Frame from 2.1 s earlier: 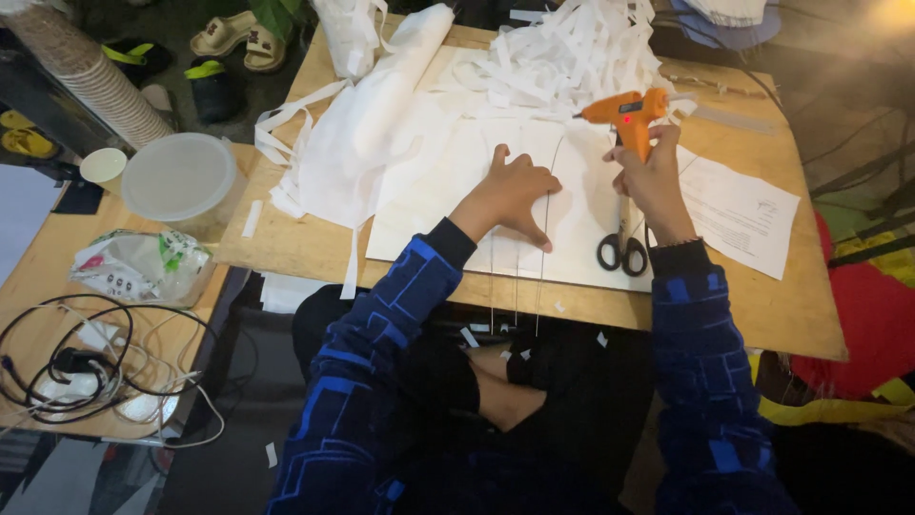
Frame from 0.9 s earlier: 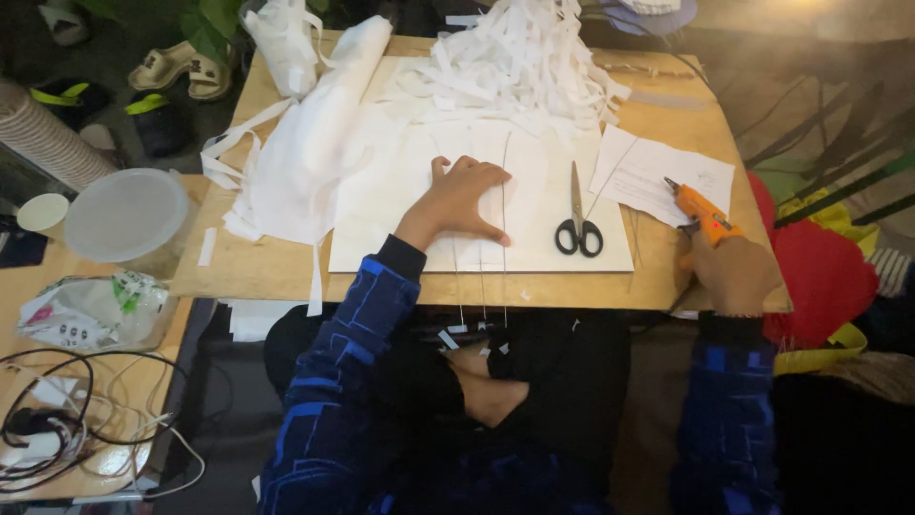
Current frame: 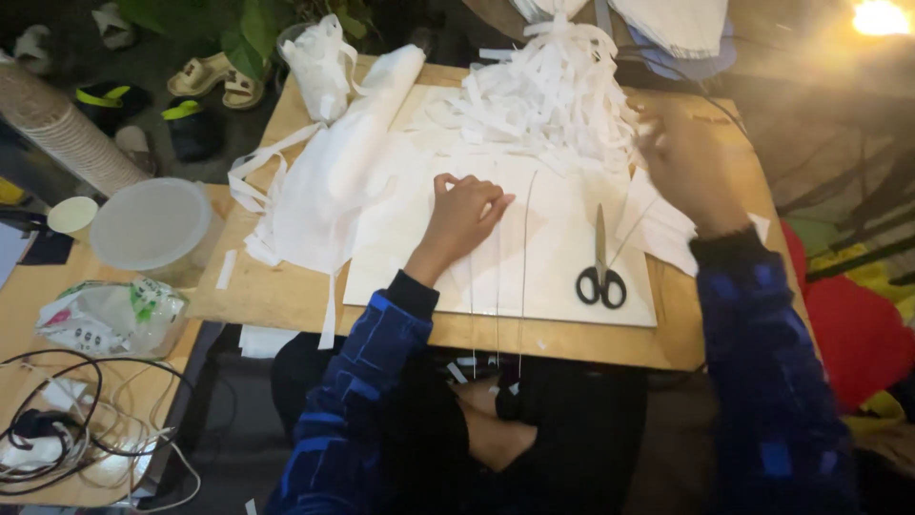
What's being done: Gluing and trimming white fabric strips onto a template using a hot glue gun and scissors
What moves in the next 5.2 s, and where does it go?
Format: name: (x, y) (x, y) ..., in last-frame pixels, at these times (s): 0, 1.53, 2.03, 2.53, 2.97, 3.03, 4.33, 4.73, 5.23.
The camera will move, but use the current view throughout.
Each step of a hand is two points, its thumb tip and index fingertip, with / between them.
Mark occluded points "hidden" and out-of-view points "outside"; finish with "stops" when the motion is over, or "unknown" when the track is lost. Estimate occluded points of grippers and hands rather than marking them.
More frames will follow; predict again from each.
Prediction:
black-handled scissors: (600, 263) (600, 263) (600, 263) (600, 263) (600, 263) (600, 263) (600, 263) (602, 266) (632, 279)
white fabric strip: hidden (697, 25) (710, 231) (703, 260) (656, 286) (653, 289) (521, 389) (528, 363) (547, 370)
left hand: (510, 198)/(498, 216) (512, 176)/(512, 147) (668, 291)/(663, 293) (580, 344)/(582, 345) (527, 373)/(530, 375) (523, 381)/(528, 386) (568, 326)/(570, 322) (553, 335)/(557, 321) (565, 350)/(561, 330)
right hand: (643, 127)/(649, 128) outside (691, 241)/(695, 217) (745, 216)/(773, 198) (767, 202)/(755, 214) (776, 193)/(757, 209) (571, 306)/(577, 305) (596, 289)/(620, 279) (634, 314)/(651, 290)

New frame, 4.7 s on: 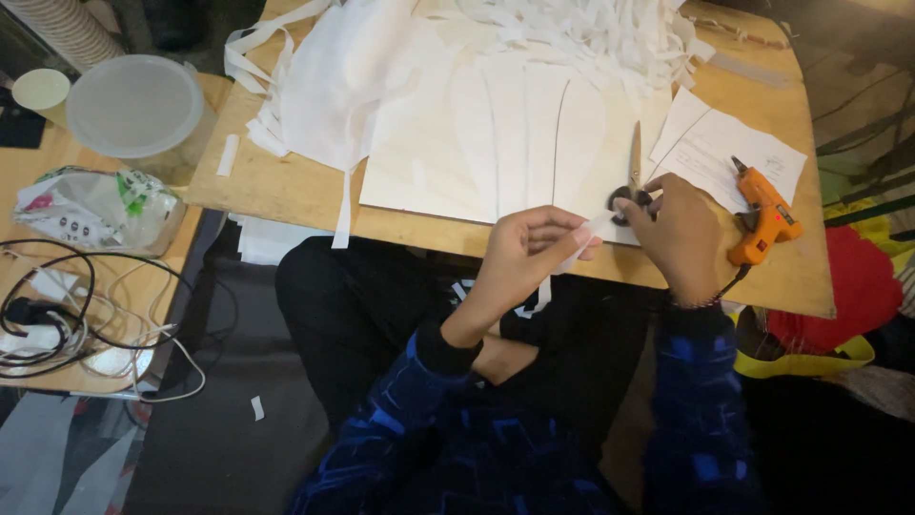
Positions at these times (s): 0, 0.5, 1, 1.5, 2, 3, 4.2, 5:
black-handled scissors: (633, 182) (664, 196) (631, 326) (626, 323) (623, 328) (631, 341) (652, 204) (640, 188)
white fabric strip: (560, 265) (579, 273) (633, 283) (633, 310) (627, 314) (609, 313) (609, 277) (584, 202)
left hand: (592, 235)/(596, 224) (603, 252)/(598, 233) (633, 287)/(628, 279) (636, 311)/(632, 303) (635, 314)/(635, 306) (643, 321)/(658, 280) (615, 276)/(602, 243) (615, 211)/(590, 182)
right hand: (624, 206)/(650, 197) (661, 232)/(682, 209) (623, 398)/(615, 333) (610, 391)/(615, 337) (606, 388)/(612, 338) (607, 405)/(621, 353) (648, 230)/(672, 219) (613, 203)/(618, 187)

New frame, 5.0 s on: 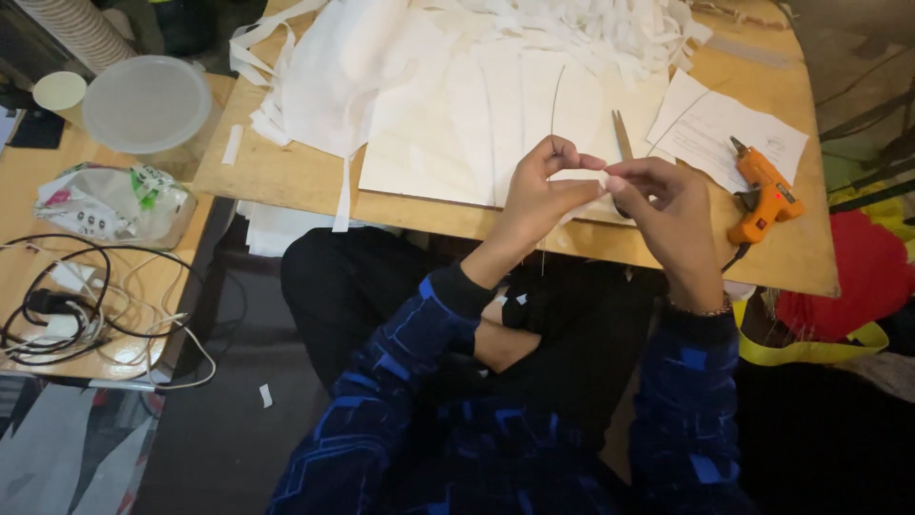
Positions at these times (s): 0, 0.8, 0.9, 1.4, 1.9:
white fabric strip: (575, 180) (582, 220) (596, 201) (580, 155) (589, 142)
left hand: (605, 188)/(580, 161) (583, 226)/(589, 204) (588, 238)/(590, 220) (576, 231)/(575, 222) (527, 40)/(522, 33)
right hand: (603, 180)/(608, 165) (642, 134)/(656, 126) (652, 115)/(663, 111) (623, 76)/(633, 64) (660, 86)/(676, 79)

